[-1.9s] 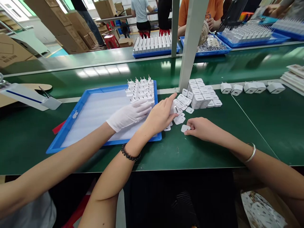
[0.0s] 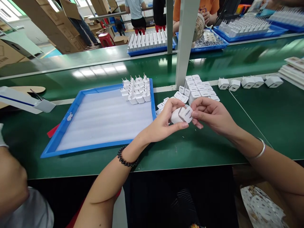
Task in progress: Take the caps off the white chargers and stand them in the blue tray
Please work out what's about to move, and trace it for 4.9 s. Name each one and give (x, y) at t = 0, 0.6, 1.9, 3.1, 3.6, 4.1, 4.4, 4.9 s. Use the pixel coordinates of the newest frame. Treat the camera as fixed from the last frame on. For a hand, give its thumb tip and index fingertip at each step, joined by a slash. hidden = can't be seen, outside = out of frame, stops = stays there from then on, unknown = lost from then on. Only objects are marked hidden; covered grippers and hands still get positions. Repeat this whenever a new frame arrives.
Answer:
white charger: (178, 116) (177, 117) (180, 120) (169, 129) (171, 128) (174, 124) (176, 124) (154, 109)
flat white charger cap: (186, 113) (186, 115) (187, 120) (174, 132) (174, 129) (180, 125) (179, 126) hidden
left hand: (190, 125)/(185, 108) (190, 126)/(184, 111) (192, 131)/(185, 119) (190, 141)/(180, 135) (177, 119)/(181, 130) (184, 133)/(193, 127) (181, 125)/(190, 128) (161, 99)/(163, 102)
right hand: (190, 113)/(192, 113) (188, 118)/(193, 114) (188, 122)/(195, 113) (190, 107)/(195, 112) (195, 104)/(197, 111) (193, 107)/(194, 113) (191, 110)/(192, 115) (185, 116)/(186, 119)

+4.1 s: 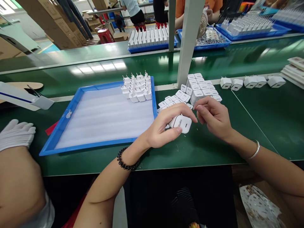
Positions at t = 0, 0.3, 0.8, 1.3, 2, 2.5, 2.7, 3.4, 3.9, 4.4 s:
white charger: (179, 123) (180, 123) (158, 107) (122, 98) (123, 99) (125, 97) (126, 99) stops
white charger: (237, 84) (237, 84) (237, 84) (237, 84) (237, 84) (239, 83) (240, 82) (182, 100) (174, 107) (170, 105)
left hand: (189, 132)/(197, 126) (185, 124)/(194, 126) (163, 97)/(166, 100) (126, 104)/(122, 96) (127, 105)/(119, 92) (128, 105)/(124, 95) (128, 101)/(118, 85) (182, 113)/(182, 96) (181, 112)/(179, 101) (181, 109)/(174, 102)
right hand: (197, 106)/(197, 112) (195, 108)/(194, 113) (188, 115)/(188, 118) (183, 123)/(184, 126) (187, 113)/(188, 117) (217, 83)/(216, 85) (234, 80)/(235, 78) (187, 108)/(185, 105) (178, 120)/(179, 117) (187, 103)/(190, 106)

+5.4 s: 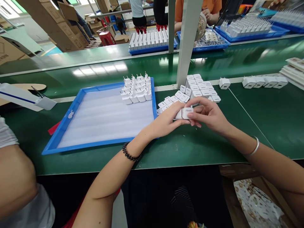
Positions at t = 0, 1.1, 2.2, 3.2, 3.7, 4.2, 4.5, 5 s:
right hand: (187, 115)/(187, 109) (187, 115)/(190, 109) (187, 115)/(192, 109) (187, 116)/(196, 112) (187, 116)/(196, 111) (186, 119)/(195, 113) stops

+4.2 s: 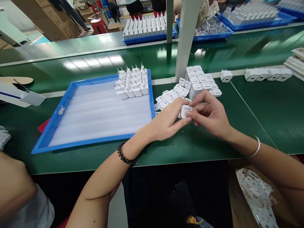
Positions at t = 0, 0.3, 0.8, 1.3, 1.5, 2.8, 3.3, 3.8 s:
flat white charger cap: (187, 111) (187, 112) (186, 112) (184, 114) (186, 116) (186, 112) (184, 118) (183, 115)
left hand: (193, 119)/(195, 109) (191, 120)/(196, 107) (186, 119)/(189, 105) (188, 121)/(190, 106) (190, 130)/(193, 106) (193, 121)/(198, 108) (189, 107)/(192, 115) (195, 123)/(191, 116)
right hand: (185, 116)/(195, 109) (186, 115)/(196, 108) (187, 115)/(195, 111) (189, 114)/(194, 113) (193, 110)/(195, 112) (187, 117)/(182, 110) (183, 121)/(181, 112) (183, 122)/(181, 112)

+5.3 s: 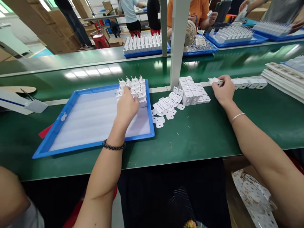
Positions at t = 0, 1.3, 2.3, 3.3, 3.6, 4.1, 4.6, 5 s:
white charger: (216, 82) (168, 109) (170, 112) (170, 116) (170, 116) (170, 117) (153, 111) (131, 95)
flat white charger cap: hidden (183, 97) (179, 110) (175, 116) (175, 117) (174, 118) hidden hidden
left hand: (139, 98)/(135, 89) (175, 111)/(170, 106) (180, 119)/(176, 109) (177, 122)/(173, 114) (179, 122)/(174, 115) (182, 122)/(176, 114) (164, 106)/(163, 112) (134, 88)/(132, 92)
right hand: (213, 85)/(215, 81) (181, 101)/(184, 100) (181, 113)/(179, 107) (175, 119)/(178, 113) (175, 120)/(179, 114) (182, 101)/(181, 111) (197, 85)/(198, 95) (206, 81)/(206, 88)

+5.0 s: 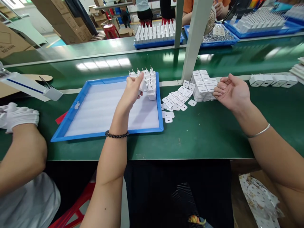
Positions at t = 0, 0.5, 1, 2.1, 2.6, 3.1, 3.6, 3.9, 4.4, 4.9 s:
white charger: (142, 85) (142, 90) (144, 92) stops
white charger: (256, 80) (256, 80) (255, 79) (175, 94) (177, 100) (185, 106) stops
left hand: (145, 78)/(142, 83) (147, 97)/(142, 85) (145, 92)/(142, 88) (180, 100)/(178, 95) (188, 109)/(180, 101) (194, 115)/(192, 101) (195, 115)/(192, 101) (195, 116)/(193, 102) stops
right hand: (226, 73)/(224, 82) (234, 68)/(237, 74) (240, 85)/(244, 83) (191, 105)/(186, 96) (193, 101)/(194, 105) (200, 103)/(198, 98) (197, 105)/(196, 100) (196, 105)/(194, 100) (195, 106)/(196, 100) (193, 107)/(196, 101)

